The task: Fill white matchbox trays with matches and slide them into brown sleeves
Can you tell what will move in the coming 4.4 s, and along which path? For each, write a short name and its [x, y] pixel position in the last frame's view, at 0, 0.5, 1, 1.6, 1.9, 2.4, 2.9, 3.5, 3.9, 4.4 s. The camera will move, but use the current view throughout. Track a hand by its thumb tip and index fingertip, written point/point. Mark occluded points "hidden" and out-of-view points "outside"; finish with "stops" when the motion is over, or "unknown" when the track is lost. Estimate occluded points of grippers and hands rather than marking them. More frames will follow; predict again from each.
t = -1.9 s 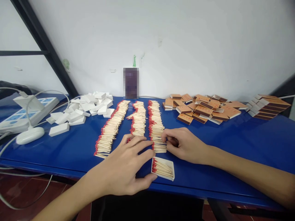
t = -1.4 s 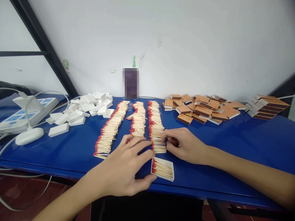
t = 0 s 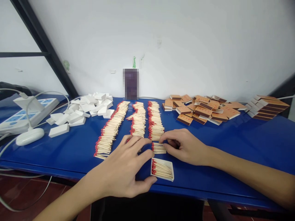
left hand: [153, 177]/[153, 160] [154, 177]/[152, 159] [154, 173]/[147, 160] [153, 174]/[149, 158] [154, 174]/[150, 156] [154, 174]/[150, 158] [155, 173]/[153, 155] [155, 174]/[152, 159] stops
right hand: [166, 145]/[161, 146] [165, 145]/[156, 147] [165, 145]/[156, 145] [160, 151]/[156, 145] [160, 152]/[157, 146] [159, 151]/[157, 149] [159, 149]/[161, 153] [161, 146]/[162, 150] stops

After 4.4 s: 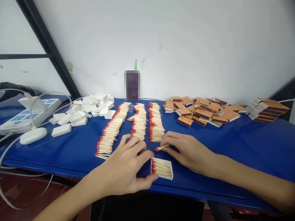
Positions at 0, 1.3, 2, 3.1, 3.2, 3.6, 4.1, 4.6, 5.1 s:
white matchbox tray: [162, 169] [160, 166] [160, 167] [160, 164] [160, 160] [160, 159] [159, 165] [159, 164] [159, 163]
small bunch of red-tipped matches: [162, 147] [164, 146] [162, 165] hidden hidden hidden hidden hidden hidden
left hand: [157, 174]/[151, 160] [155, 171]/[150, 159] [157, 174]/[150, 161] [156, 170]/[149, 158] [156, 170]/[153, 153] [155, 171]/[155, 151] [155, 171]/[153, 162] [155, 168]/[153, 165] [155, 168]/[156, 162]
right hand: [163, 146]/[161, 150] [167, 146]/[162, 150] [165, 167]/[158, 173] [164, 169]/[156, 159] [164, 167]/[155, 157] [164, 167]/[163, 162] [163, 171]/[163, 171] [162, 170]/[159, 165] [162, 169]/[162, 164]

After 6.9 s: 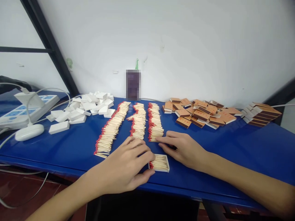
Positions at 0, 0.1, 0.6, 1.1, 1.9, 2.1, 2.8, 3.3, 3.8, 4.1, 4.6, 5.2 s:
small bunch of red-tipped matches: hidden hidden [156, 142] [156, 144] [156, 144] [156, 144] [156, 143] [156, 145] [157, 147] [158, 150] [159, 149] [158, 158]
left hand: [153, 168]/[151, 165] [153, 169]/[151, 165] [153, 170]/[151, 166] [153, 170]/[150, 165] [153, 168]/[150, 165] [153, 168]/[150, 165] [153, 169]/[150, 166] [153, 169]/[151, 165] [153, 167]/[151, 163] [153, 168]/[151, 162] [153, 168]/[151, 163] [152, 168]/[156, 154]
right hand: [162, 144]/[154, 141] [161, 144]/[154, 142] [161, 144]/[155, 144] [161, 144]/[156, 147] [162, 142]/[156, 143] [161, 142]/[156, 144] [160, 144]/[157, 145] [160, 145]/[157, 145] [160, 145]/[160, 148] [161, 150]/[164, 153] [163, 151]/[165, 153] [162, 158]/[165, 162]

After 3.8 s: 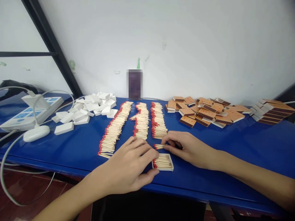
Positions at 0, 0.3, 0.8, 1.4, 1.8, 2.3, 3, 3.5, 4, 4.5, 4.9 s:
small bunch of red-tipped matches: [161, 147] [162, 150] [163, 149] [162, 158] [162, 162] hidden hidden hidden hidden hidden hidden
brown matchbox sleeve: [188, 121] [188, 121] [188, 121] [188, 121] [188, 121] [188, 121] [188, 121] [188, 121] [187, 121] [184, 158] [181, 161]
left hand: [158, 168]/[155, 163] [158, 168]/[155, 162] [158, 168]/[155, 163] [157, 168]/[160, 154] [158, 170]/[159, 161] [158, 169]/[160, 161] [158, 169]/[165, 148] [158, 170]/[160, 161] [159, 169]/[161, 162] [158, 169]/[165, 151] [157, 167]/[164, 154]
right hand: [164, 145]/[164, 148] [165, 150]/[169, 153] [167, 151]/[169, 153] [166, 158]/[169, 163] [167, 165]/[170, 168] [168, 149]/[167, 151] [166, 147]/[169, 152] [166, 155]/[169, 160] [182, 126]/[181, 122] [186, 156]/[186, 161] [181, 167]/[185, 163]

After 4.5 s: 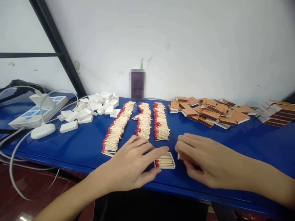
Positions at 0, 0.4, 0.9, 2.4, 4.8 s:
brown matchbox sleeve: [187, 158] [183, 161] [181, 161] [172, 161] [276, 123]
left hand: [160, 168]/[168, 151] [159, 167]/[166, 153] [159, 168]/[167, 157] [160, 172]/[157, 168] [157, 165]/[161, 166]
right hand: [188, 156]/[188, 161] [183, 167]/[187, 163] [181, 168]/[183, 161] [175, 167]/[172, 163] [272, 120]/[275, 116]

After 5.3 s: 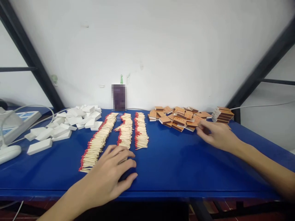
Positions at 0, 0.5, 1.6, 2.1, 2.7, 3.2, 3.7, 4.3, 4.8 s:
brown matchbox sleeve: hidden [180, 121] [160, 141] [158, 139] [156, 137] stops
white matchbox tray: hidden hidden [50, 135] [137, 165] [133, 164] [135, 166] stops
left hand: [133, 170]/[135, 169] [68, 132]/[67, 128] [60, 130]/[65, 129] [133, 179]/[142, 182] [128, 171]/[130, 164] [131, 170]/[131, 156] [131, 176]/[133, 164] [132, 176]/[135, 163] [133, 176]/[135, 160]
right hand: [199, 131]/[203, 132] [176, 123]/[176, 119] [161, 142]/[162, 145] [146, 147]/[147, 149] [148, 154]/[149, 158] [149, 154]/[150, 158] [147, 153]/[146, 153] [147, 153]/[146, 156] [147, 153]/[145, 155]

